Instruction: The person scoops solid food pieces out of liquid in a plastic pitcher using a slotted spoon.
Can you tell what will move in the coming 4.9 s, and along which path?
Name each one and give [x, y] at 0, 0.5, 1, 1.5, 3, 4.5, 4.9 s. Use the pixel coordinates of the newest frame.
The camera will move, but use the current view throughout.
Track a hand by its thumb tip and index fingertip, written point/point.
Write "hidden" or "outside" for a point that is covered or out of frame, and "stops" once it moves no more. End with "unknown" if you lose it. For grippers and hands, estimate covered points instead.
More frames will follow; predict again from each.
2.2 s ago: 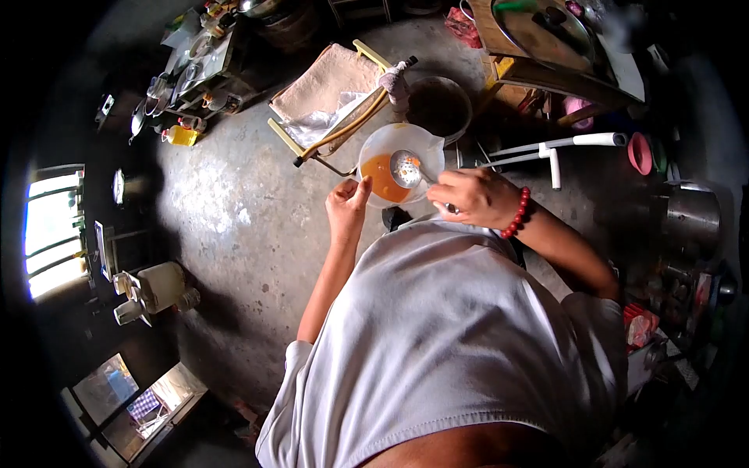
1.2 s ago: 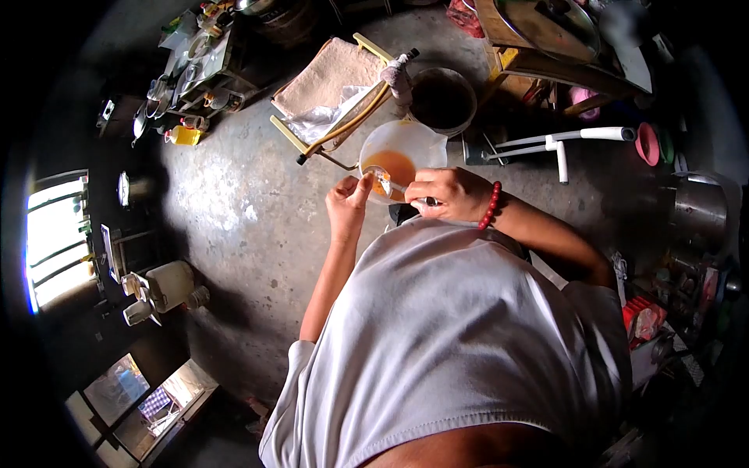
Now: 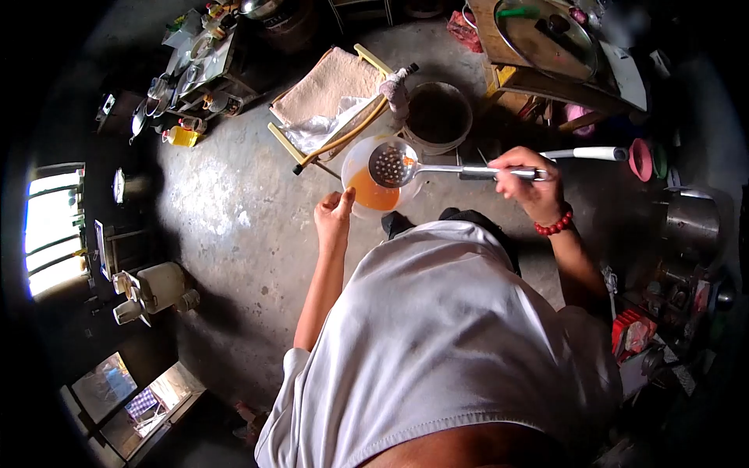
translucent plastic pitcher: [382, 175] [377, 173] [372, 176] [382, 171] [394, 176] [397, 175] [402, 179]
metal slotted spoon: [456, 170] [494, 99] [500, 95] [503, 85] [415, 181] [427, 194] [430, 193]
left hand: [351, 189]/[350, 207] [347, 188]/[343, 210] [343, 194]/[342, 217] [351, 189]/[350, 211] [367, 188]/[355, 208] [364, 187]/[356, 205] [371, 188]/[361, 208]
right hand: [505, 171]/[498, 168] [546, 126]/[537, 130] [538, 124]/[528, 123] [534, 121]/[531, 122] [442, 150]/[439, 167] [451, 210]/[451, 198] [437, 188]/[444, 185]

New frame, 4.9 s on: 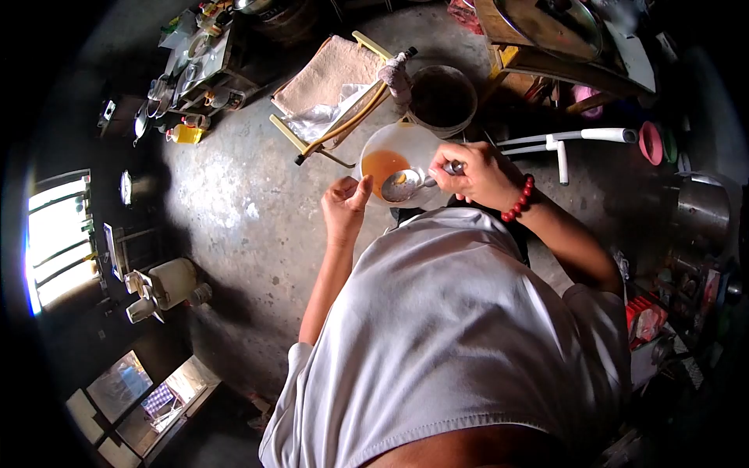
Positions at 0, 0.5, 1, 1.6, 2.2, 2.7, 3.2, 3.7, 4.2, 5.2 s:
translucent plastic pitcher: [401, 165] [403, 168] [401, 167] [401, 166] [402, 169] [385, 157] [377, 157] [381, 155] [388, 150] [393, 161]
metal slotted spoon: [428, 179] [417, 178] [409, 171] [407, 180] [417, 186] [500, 131] [526, 61] [519, 62] [505, 48] [413, 166]
left hand: [370, 176]/[361, 196] [373, 181]/[362, 200] [372, 182]/[360, 200] [370, 181]/[360, 198] [371, 182]/[362, 200] [354, 170]/[349, 195] [345, 171]/[344, 195] [348, 169]/[345, 195] [354, 166]/[349, 190] [361, 176]/[353, 196]
right hand: [435, 174]/[443, 171] [421, 165]/[426, 171] [414, 166]/[415, 166] [423, 190]/[421, 176] [436, 200]/[436, 188] [560, 119]/[543, 127] [565, 105]/[552, 99] [550, 108]/[543, 104] [567, 95]/[555, 98] [419, 196]/[415, 176]

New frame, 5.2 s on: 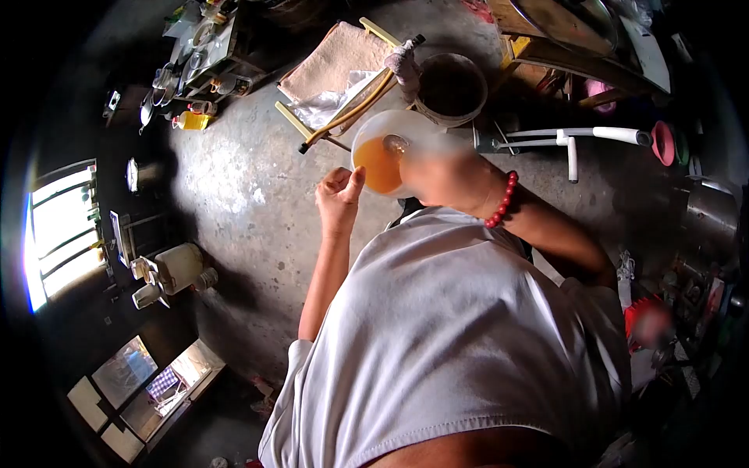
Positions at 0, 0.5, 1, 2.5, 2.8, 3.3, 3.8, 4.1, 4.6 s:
translucent plastic pitcher: [396, 153] [392, 156] [392, 155] [396, 164] [395, 165] [392, 165] [390, 164] [387, 163] [390, 169]
metal slotted spoon: [415, 160] [407, 164] [406, 169] [421, 166] [419, 175] [421, 171] [431, 166] [433, 161] [419, 175]
right hand: [421, 191]/[417, 171] [413, 182]/[415, 176] [427, 161]/[436, 183] [460, 199]/[441, 183] [452, 200]/[440, 187] [454, 182]/[448, 170] [469, 174]/[463, 163] [466, 169]/[465, 159] [448, 141]/[448, 159]

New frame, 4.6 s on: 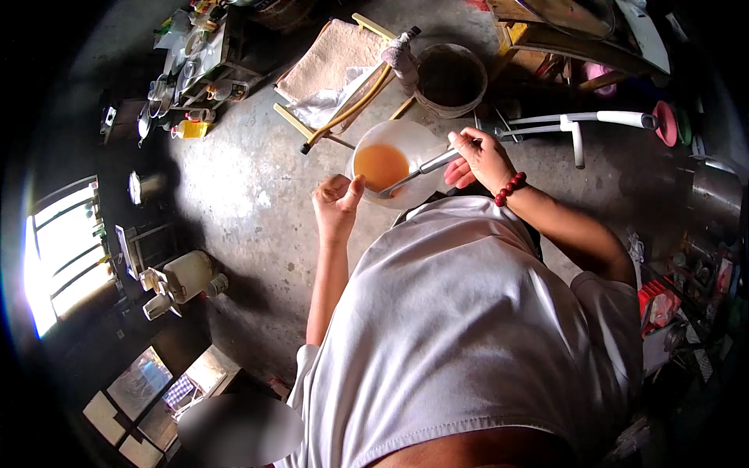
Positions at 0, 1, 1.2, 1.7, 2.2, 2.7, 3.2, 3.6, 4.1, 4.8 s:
translucent plastic pitcher: [396, 164] [402, 161] [404, 161] [405, 162] [407, 159] [411, 128] [396, 130] [390, 139] [395, 137] [394, 143]
metal slotted spoon: [425, 168] [432, 158] [437, 162] [444, 163] [454, 156] [501, 98] [530, 25] [536, 26] [532, 33] [488, 129]
left hand: [362, 177]/[352, 195] [369, 176]/[359, 195] [370, 177]/[361, 194] [371, 177]/[363, 193] [376, 172]/[367, 191] [378, 138]/[373, 161] [363, 143]/[355, 170] [358, 153]/[355, 180] [361, 152]/[357, 180] [364, 159]/[360, 182]
right hand: [453, 132]/[454, 151] [467, 144]/[459, 147] [472, 149]/[466, 152] [481, 153]/[474, 152] [494, 142]/[487, 141] [566, 70]/[548, 81] [594, 58]/[583, 58] [577, 70]/[571, 71] [566, 78]/[563, 80] [584, 90]/[569, 105]

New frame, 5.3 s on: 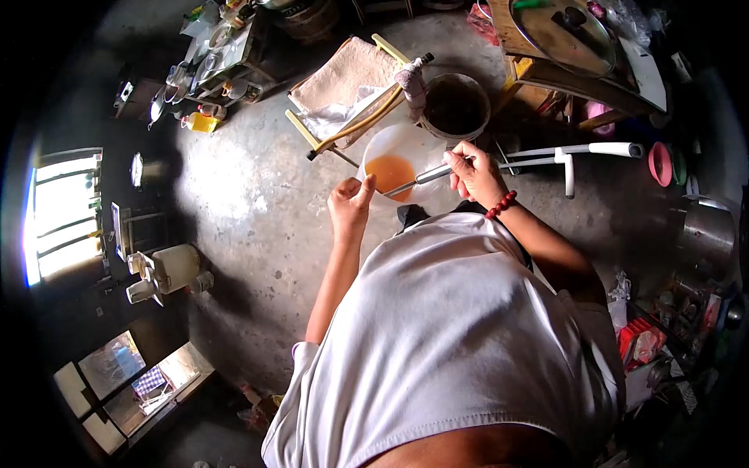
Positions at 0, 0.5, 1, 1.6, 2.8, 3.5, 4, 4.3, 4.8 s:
translucent plastic pitcher: [400, 164] [403, 164] [407, 165] [412, 163] [423, 151] [428, 119] [414, 131] [402, 140] [377, 154]
metal slotted spoon: [421, 178] [424, 172] [441, 168] [461, 161] [490, 133] [536, 68] [543, 61] [542, 53] [533, 67]
left hand: [372, 176]/[365, 196] [373, 179]/[366, 198] [377, 175]/[370, 194] [381, 172]/[372, 193] [393, 154]/[382, 179] [399, 123]/[396, 146] [385, 131]/[382, 157] [372, 145]/[371, 170] [349, 161]/[352, 186]
right hand: [449, 154]/[452, 167] [449, 157]/[448, 163] [474, 152]/[470, 157] [498, 149]/[493, 151] [533, 118]/[528, 121] [590, 49]/[579, 59] [578, 95]/[576, 100] [579, 99]/[570, 102] [555, 117]/[554, 119]

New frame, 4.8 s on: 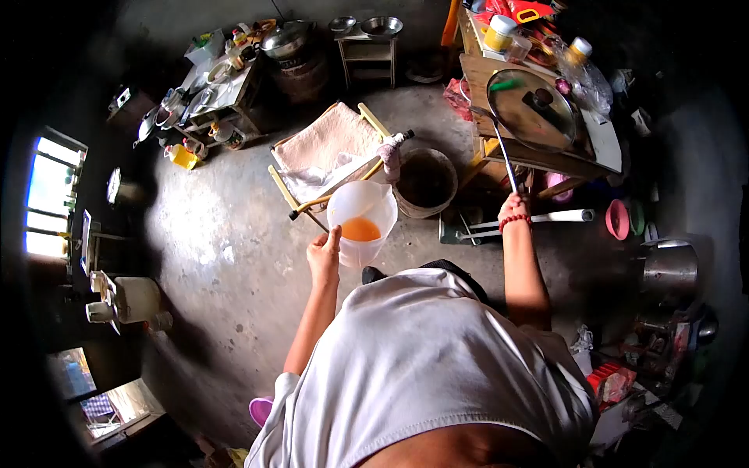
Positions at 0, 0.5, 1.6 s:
translucent plastic pitcher: [362, 221] [340, 230] [290, 289]
metal slotted spoon: [502, 146] [486, 148] [486, 93]
left hand: [336, 226]/[336, 248] [313, 242]/[314, 260] [291, 309]/[291, 311]
right hand: [518, 191]/[517, 193] [511, 195]/[506, 201] [505, 129]/[491, 133]

